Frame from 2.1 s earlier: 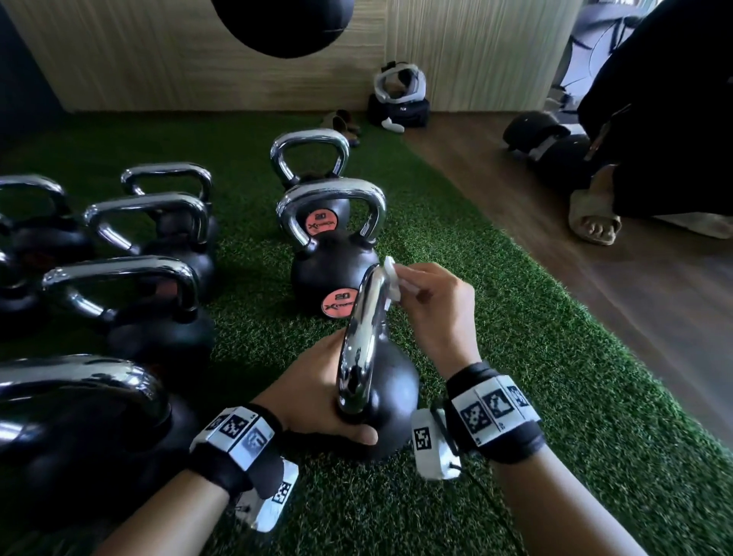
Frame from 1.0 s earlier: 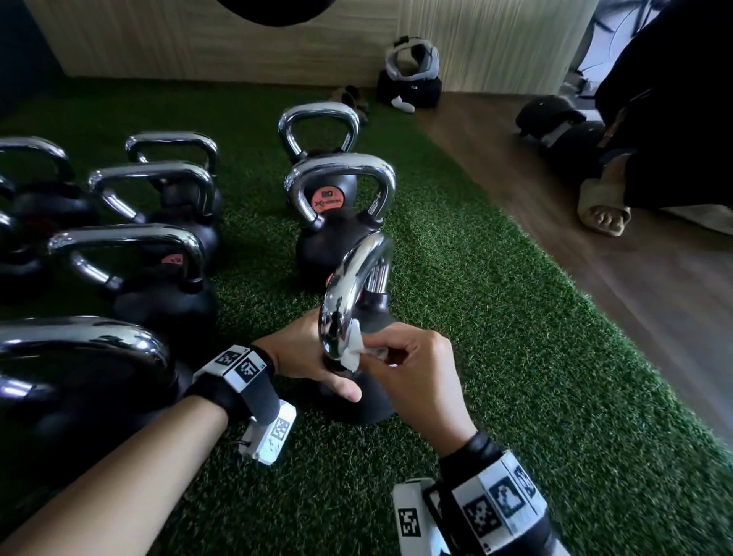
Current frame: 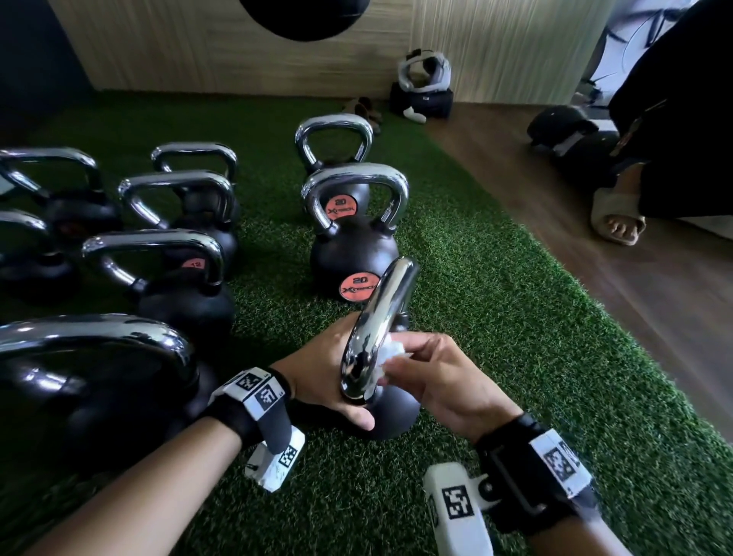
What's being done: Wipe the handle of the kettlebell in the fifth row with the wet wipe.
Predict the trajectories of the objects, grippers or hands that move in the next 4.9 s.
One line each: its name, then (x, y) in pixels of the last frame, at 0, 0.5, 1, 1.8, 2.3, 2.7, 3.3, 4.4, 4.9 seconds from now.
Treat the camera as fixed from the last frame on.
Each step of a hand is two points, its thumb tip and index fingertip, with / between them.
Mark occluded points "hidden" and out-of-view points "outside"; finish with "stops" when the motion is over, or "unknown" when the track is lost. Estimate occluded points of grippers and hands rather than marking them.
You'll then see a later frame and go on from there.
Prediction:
white wet wipe: (389, 352) (409, 300) (417, 279) (431, 259) (431, 229) (431, 205) (431, 170) (356, 167) (400, 173)
black kettlebell with chrome handle: (373, 362) (376, 361) (377, 358) (383, 359) (375, 347) (375, 352) (372, 384) stops
black kettlebell with chrome handle: (354, 240) (354, 240) (354, 240) (354, 240) (354, 240) (354, 240) (354, 240) (353, 223) (353, 218)
left hand: (377, 416)/(387, 334) (376, 423)/(388, 332) (371, 422)/(382, 329) (400, 391)/(374, 276) (339, 349)/(382, 267) (327, 335)/(388, 268) (276, 169)/(310, 158) (352, 240)/(333, 227) (354, 238)/(331, 236)
right hand: (375, 367)/(365, 358) (396, 316)/(404, 306) (407, 292)/(413, 290) (424, 262)/(414, 243) (420, 294)/(416, 275) (426, 306)/(425, 291) (430, 186)/(414, 164) (371, 176)/(353, 170) (398, 173)/(397, 167)

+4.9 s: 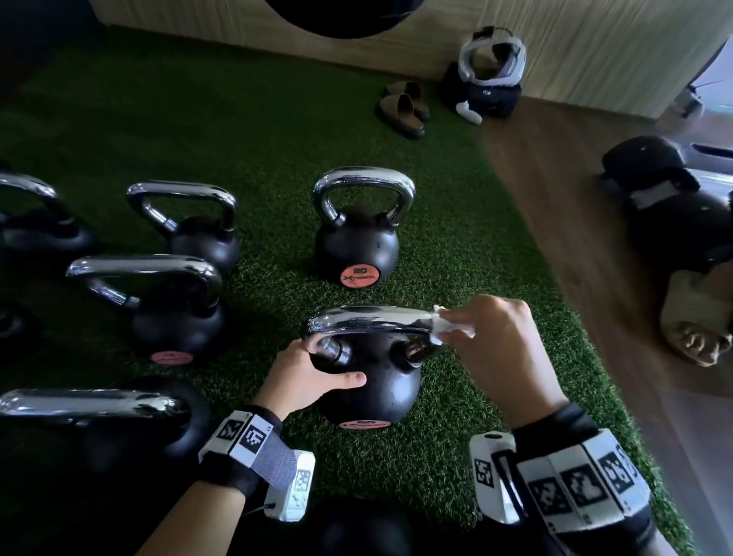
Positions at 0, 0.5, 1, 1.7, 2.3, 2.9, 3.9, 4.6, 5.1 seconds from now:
white wet wipe: (444, 326) (451, 340) (433, 379) (388, 349) (370, 303) (300, 352) (350, 286) (358, 277) (355, 275)
black kettlebell with chrome handle: (369, 369) (370, 369) (376, 370) (376, 370) (375, 368) (368, 368) (365, 349) (358, 349) (356, 349)
left hand: (366, 382)/(339, 350) (362, 379)/(341, 345) (351, 389)/(323, 404) (369, 339)/(382, 328) (362, 321)/(367, 288) (294, 349)/(294, 329) (350, 300)/(350, 289) (353, 279)/(355, 266) (357, 266)/(358, 256)
right hand: (442, 326)/(441, 312) (448, 348)/(445, 331) (427, 393)/(427, 378) (394, 391)/(431, 321) (390, 365)/(402, 350) (392, 365)/(404, 349) (408, 378)/(385, 381) (356, 358)/(372, 309) (356, 356)/(372, 309)

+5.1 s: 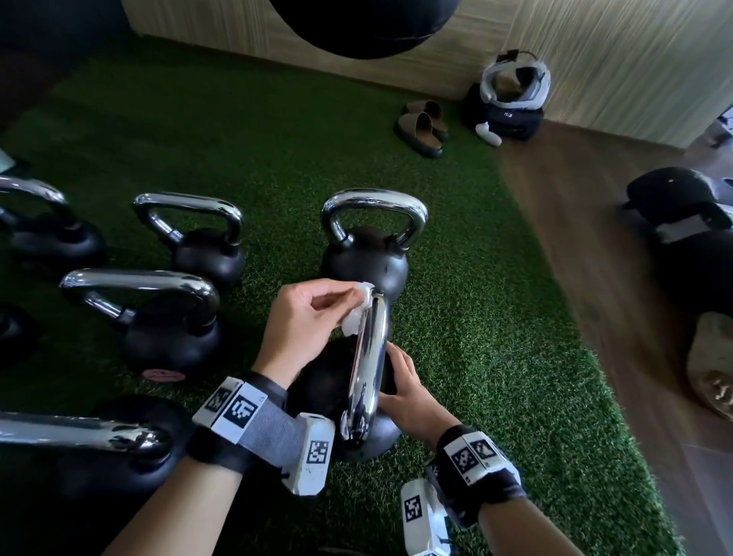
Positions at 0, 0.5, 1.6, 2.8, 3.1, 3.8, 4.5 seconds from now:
white wet wipe: (356, 307) (330, 409) (314, 349) (390, 329) (387, 306) (382, 280) (349, 341)
black kettlebell with chrome handle: (354, 382) (359, 384) (362, 392) (368, 379) (364, 365) (356, 357) (349, 360)
left hand: (359, 298)/(361, 288) (348, 386)/(343, 381) (310, 343)/(294, 338) (378, 427)/(381, 343) (378, 405)/(379, 351) (366, 394)/(361, 342) (365, 389)/(361, 335)
right hand: (353, 392)/(375, 339) (354, 392)/(376, 338) (377, 332)/(378, 300) (384, 327)/(390, 326) (380, 301)/(385, 300) (386, 282)/(373, 268) (349, 346)/(356, 333)

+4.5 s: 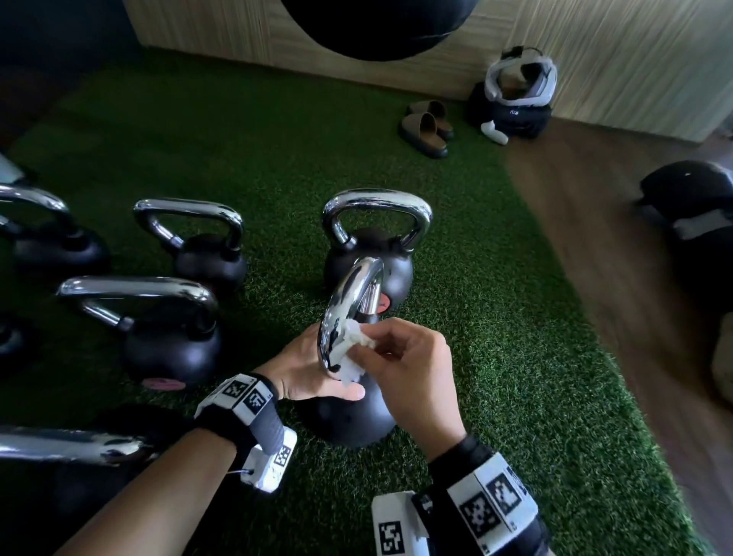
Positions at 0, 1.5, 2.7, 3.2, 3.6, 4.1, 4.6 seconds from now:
white wet wipe: (350, 347) (362, 334) (350, 331) (386, 325) (418, 320) (455, 374) (456, 259)
black kettlebell with chrome handle: (352, 367) (352, 371) (367, 382) (360, 390) (363, 389) (371, 395) (369, 372)
left hand: (368, 398)/(365, 341) (362, 403)/(368, 349) (364, 444)/(360, 339) (337, 394)/(365, 322) (358, 419)/(367, 365) (346, 372)/(356, 347) (334, 297)/(346, 280)
right hand: (351, 352)/(358, 338) (350, 350)/(358, 328) (378, 328)/(392, 338) (382, 314)/(363, 299) (397, 334)/(384, 304) (419, 385)/(428, 355) (462, 264)/(429, 252)

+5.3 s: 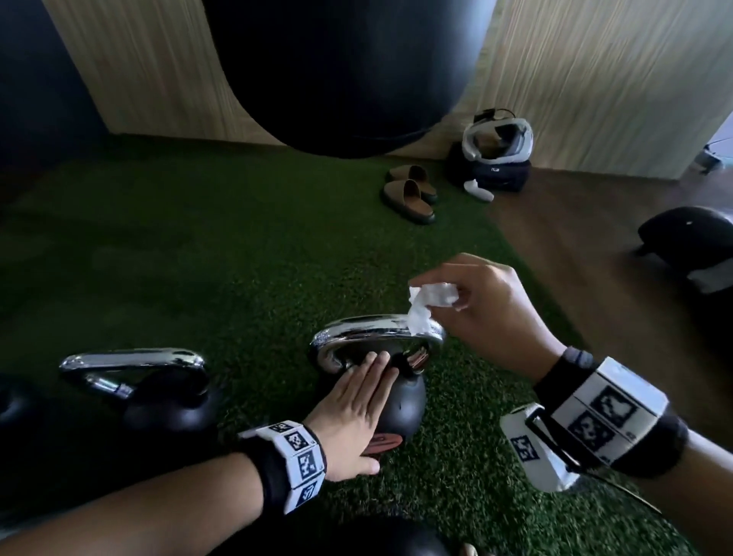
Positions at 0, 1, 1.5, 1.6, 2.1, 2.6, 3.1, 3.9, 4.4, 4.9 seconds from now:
white wet wipe: (427, 304) (413, 316) (452, 345) (451, 346) (434, 388) (406, 377) (381, 317) (325, 332) (316, 381) (322, 385)
left hand: (384, 464)/(388, 366) (383, 463)/(394, 368) (362, 467)/(396, 370) (361, 469)/(396, 370) (397, 448)/(400, 366) (392, 359)/(410, 353) (380, 313)/(384, 288) (314, 329)/(325, 311) (310, 373)/(324, 374) (335, 370)/(330, 386)
right hand: (432, 301)/(414, 284) (430, 327)/(406, 318) (444, 344)/(448, 329) (445, 347)/(449, 334) (437, 391)/(434, 375) (403, 376)/(435, 359) (405, 385)/(410, 365) (394, 371)/(404, 369) (392, 375)/(404, 348) (396, 383)/(406, 356)

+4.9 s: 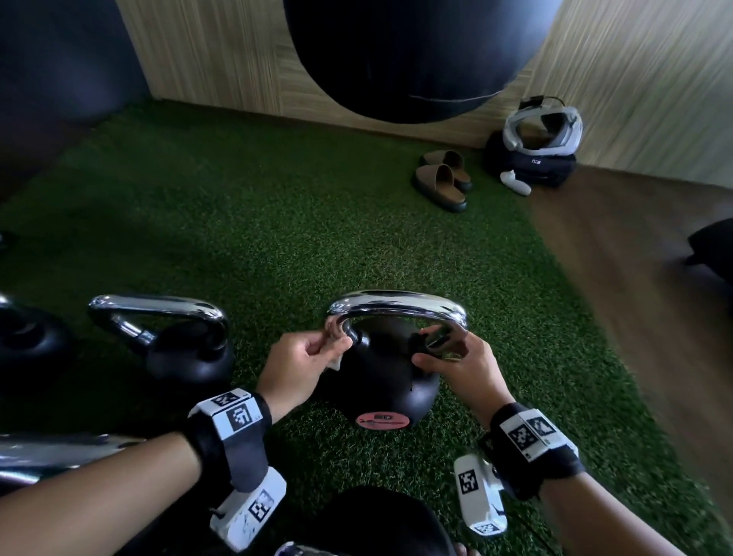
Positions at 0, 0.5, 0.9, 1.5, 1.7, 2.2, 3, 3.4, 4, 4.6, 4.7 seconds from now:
white wet wipe: (336, 353) (374, 305) (373, 308) (377, 284) (376, 279) (383, 281) (381, 385) (372, 392) (390, 309) (463, 351) (462, 352)
left hand: (350, 339)/(343, 356) (382, 299)/(367, 317) (375, 310)/(379, 294) (382, 281)/(385, 279) (385, 279)/(383, 269) (382, 289)/(384, 278) (376, 388)/(378, 379) (378, 394)/(367, 387) (373, 308)/(386, 283) (427, 412)/(389, 336) (420, 391)/(389, 347)
right hand: (410, 359)/(423, 335) (433, 421)/(416, 372) (381, 363)/(393, 326) (380, 360)/(397, 321) (381, 359)/(397, 321) (382, 360)/(397, 322) (384, 361)/(397, 324) (381, 365)/(397, 327) (392, 313)/(392, 284) (465, 349)/(469, 331) (467, 352)/(468, 333)

